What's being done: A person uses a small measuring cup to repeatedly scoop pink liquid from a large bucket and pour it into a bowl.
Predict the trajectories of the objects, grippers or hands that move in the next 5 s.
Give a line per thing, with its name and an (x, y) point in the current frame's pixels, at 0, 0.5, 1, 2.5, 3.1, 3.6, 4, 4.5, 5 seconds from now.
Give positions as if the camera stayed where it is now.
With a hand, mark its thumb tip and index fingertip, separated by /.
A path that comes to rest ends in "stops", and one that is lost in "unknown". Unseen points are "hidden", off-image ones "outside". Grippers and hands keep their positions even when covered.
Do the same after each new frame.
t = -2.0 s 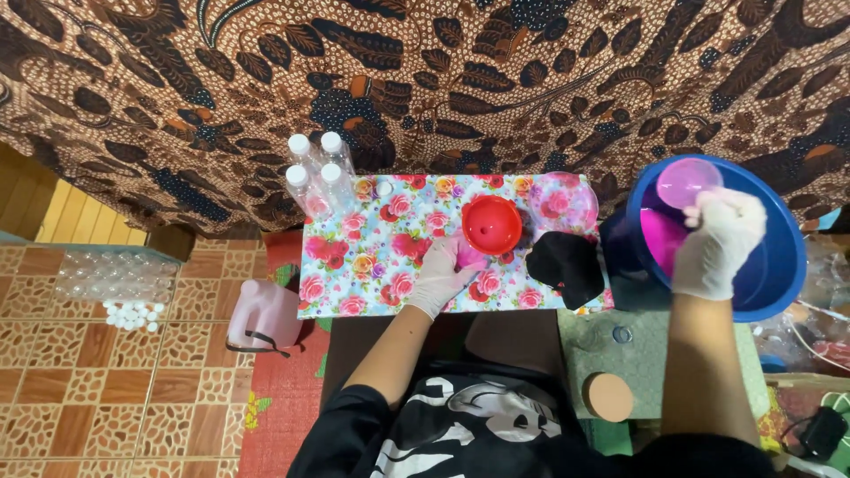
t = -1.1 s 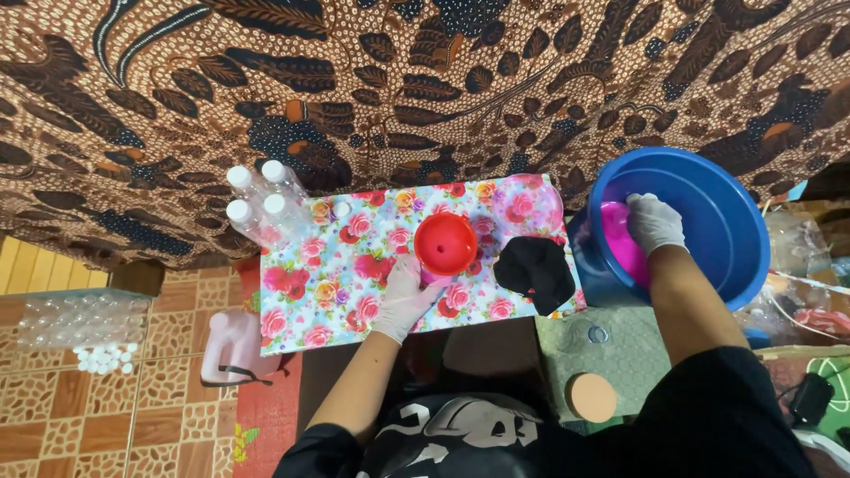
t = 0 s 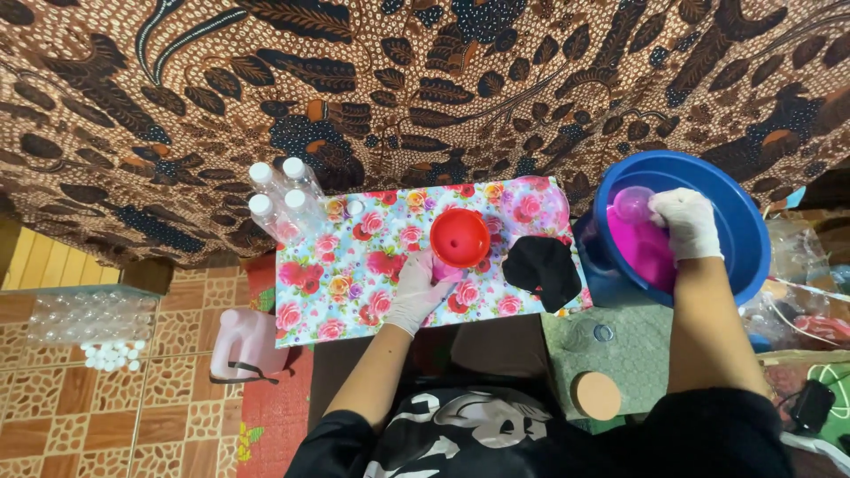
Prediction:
small translucent pink measuring cup: (634, 204) (624, 223) (616, 219) (627, 209) (622, 217) (621, 218) (630, 210) stops
right hand: (653, 213)/(657, 219) (644, 217)/(636, 215) (620, 213)/(622, 217) (639, 208)/(636, 207) (631, 216)/(629, 215) (632, 221)/(631, 221) (643, 211)/(642, 217) (643, 211)/(643, 215) (650, 217)/(646, 207)

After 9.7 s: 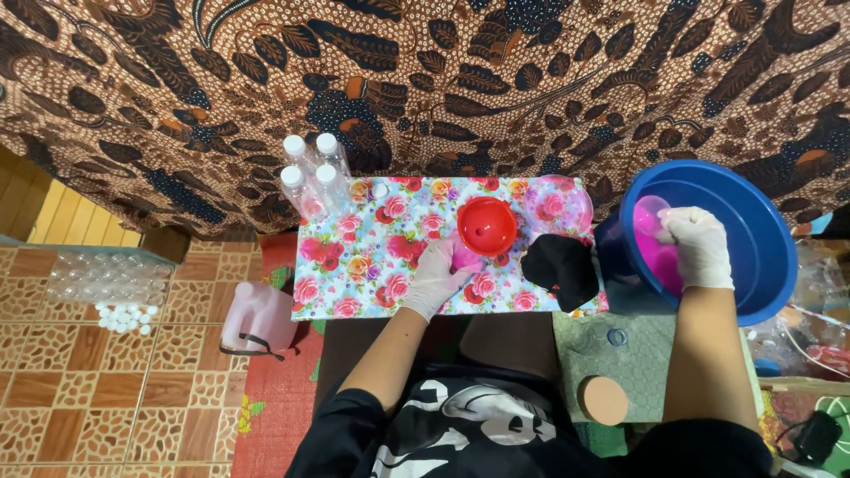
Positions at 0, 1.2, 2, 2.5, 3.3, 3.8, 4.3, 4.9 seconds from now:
small translucent pink measuring cup: (651, 215) (686, 203) (520, 190) (513, 188) (501, 208) (481, 189) (485, 171) (512, 171)
right hand: (661, 213)/(664, 217) (702, 211)/(705, 202) (546, 195)/(562, 168) (532, 206)/(535, 184) (525, 228)/(521, 208) (512, 208)/(513, 190) (512, 190)/(516, 179) (533, 187)/(538, 188)

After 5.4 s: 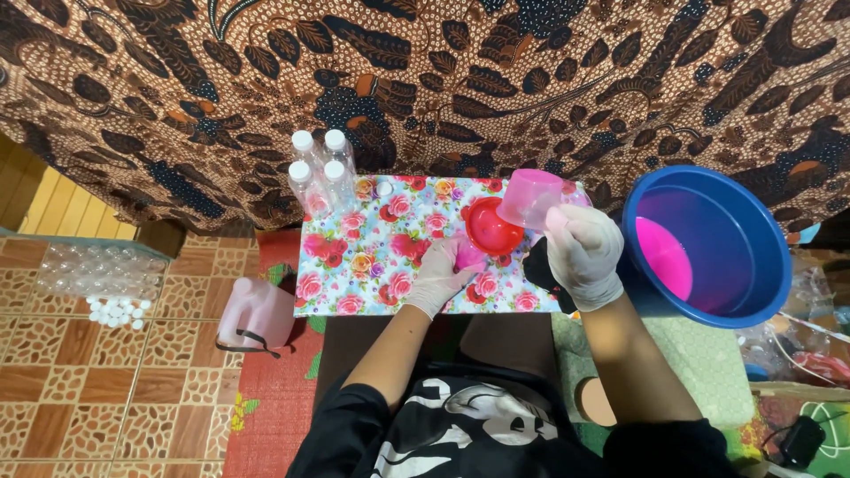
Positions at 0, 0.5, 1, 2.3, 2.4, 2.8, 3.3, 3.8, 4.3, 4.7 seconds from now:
small translucent pink measuring cup: (530, 199) (534, 192) (546, 179) (525, 201) (525, 200) (529, 193) (528, 180) (659, 163) (657, 225) (644, 231)
right hand: (535, 224)/(547, 215) (537, 217)/(554, 214) (563, 208)/(568, 218) (546, 214)/(551, 225) (548, 213)/(551, 221) (539, 214)/(554, 203) (543, 195)/(551, 183) (670, 177)/(678, 173) (677, 224)/(676, 226) (665, 227)/(654, 222)

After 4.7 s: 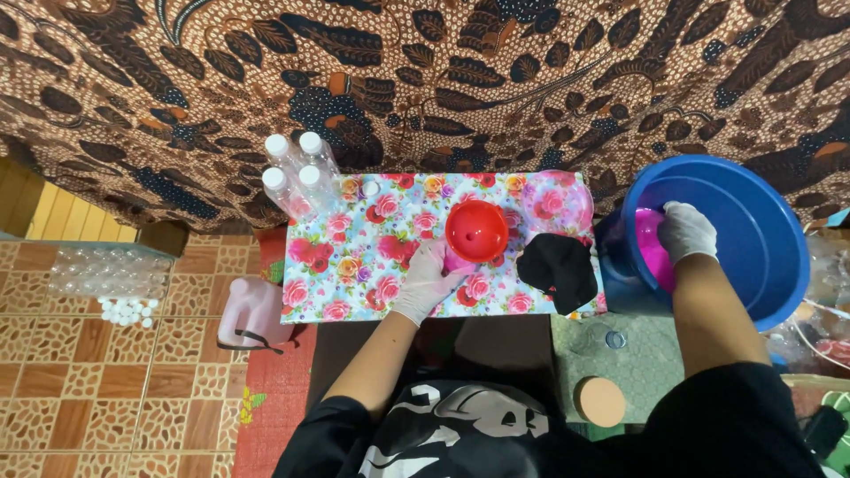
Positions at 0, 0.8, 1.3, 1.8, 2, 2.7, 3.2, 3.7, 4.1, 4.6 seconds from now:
small translucent pink measuring cup: (651, 224) (648, 217) (667, 211) (652, 219) stops
right hand: (673, 220)/(661, 214) (672, 221)/(666, 232) (691, 220)/(679, 222) (668, 215)/(661, 215) (669, 216)/(664, 218) (670, 221)/(665, 223) (672, 221)/(668, 222) stops

